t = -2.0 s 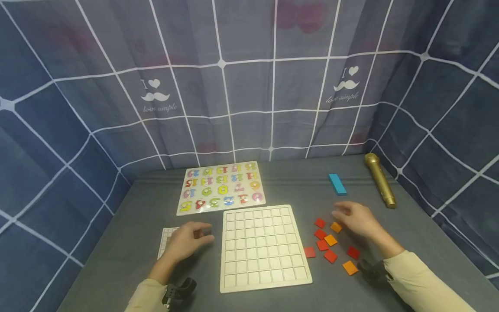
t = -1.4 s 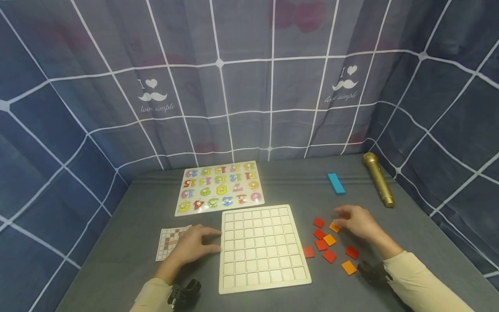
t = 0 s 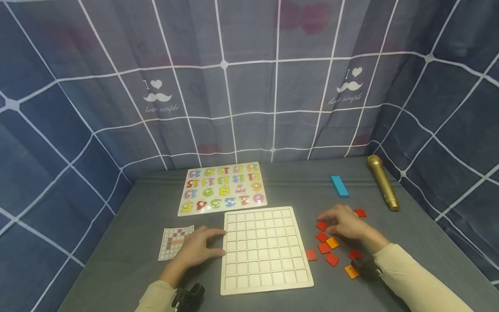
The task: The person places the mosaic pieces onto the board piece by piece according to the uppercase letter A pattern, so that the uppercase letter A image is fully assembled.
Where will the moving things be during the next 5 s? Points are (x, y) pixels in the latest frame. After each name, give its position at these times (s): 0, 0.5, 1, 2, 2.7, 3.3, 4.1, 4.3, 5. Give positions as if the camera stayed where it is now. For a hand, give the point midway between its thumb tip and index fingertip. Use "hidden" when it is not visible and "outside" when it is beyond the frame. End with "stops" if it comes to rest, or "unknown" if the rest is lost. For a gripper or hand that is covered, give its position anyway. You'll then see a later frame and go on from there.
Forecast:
red square mosaic tile: (322, 225) (322, 224) (316, 219) (296, 218) (275, 218) (259, 215) stops
right hand: (322, 229) (325, 228) (319, 224) (298, 221) (275, 223) (260, 219) stops

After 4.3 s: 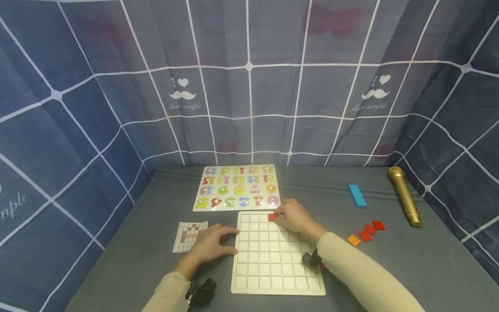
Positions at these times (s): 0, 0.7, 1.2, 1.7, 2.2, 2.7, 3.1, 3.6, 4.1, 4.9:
red square mosaic tile: (378, 225) (378, 225) (378, 225) (378, 225) (378, 225) (378, 225) (378, 225) (379, 227) (382, 229) (354, 219)
right hand: (272, 220) (272, 221) (272, 221) (272, 221) (317, 219) (384, 233) (381, 230) (382, 232) (387, 234) (357, 225)

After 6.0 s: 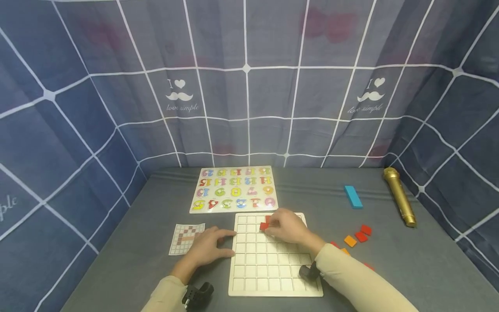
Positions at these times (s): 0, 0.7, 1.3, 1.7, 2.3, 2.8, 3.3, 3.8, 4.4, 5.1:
right hand: (265, 230) (263, 235) (262, 233) (262, 232) (262, 233) (261, 233) (261, 233) (261, 233) (263, 231) (282, 230)

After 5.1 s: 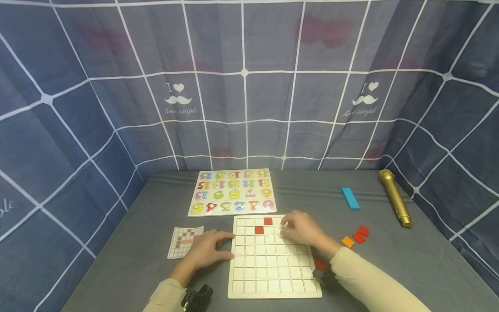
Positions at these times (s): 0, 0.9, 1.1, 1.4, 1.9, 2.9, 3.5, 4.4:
red square mosaic tile: (363, 231) (363, 231) (363, 231) (363, 231) (363, 231) (367, 230) (338, 224) (289, 229)
right hand: (281, 231) (362, 235) (370, 237) (372, 233) (367, 235) (370, 235) (340, 230) (291, 234)

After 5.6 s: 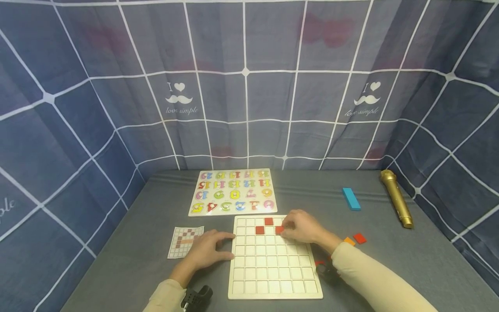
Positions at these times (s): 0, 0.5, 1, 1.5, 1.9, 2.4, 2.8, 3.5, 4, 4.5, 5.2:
right hand: (281, 234) (281, 232) (280, 233) (280, 233) (280, 233) (280, 233) (280, 233) (297, 228) (359, 238) (363, 243) (365, 246)

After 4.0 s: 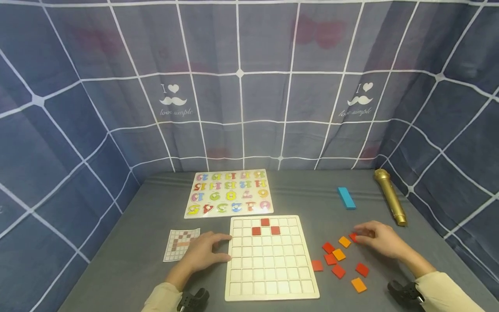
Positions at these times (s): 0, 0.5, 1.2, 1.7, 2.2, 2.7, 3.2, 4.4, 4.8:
red square mosaic tile: (354, 237) (354, 237) (356, 239) (359, 240) (342, 231) (295, 229) (259, 238) (246, 242) (247, 242)
right hand: (354, 236) (358, 242) (360, 245) (363, 246) (345, 236) (299, 233) (262, 243) (249, 246) (249, 246)

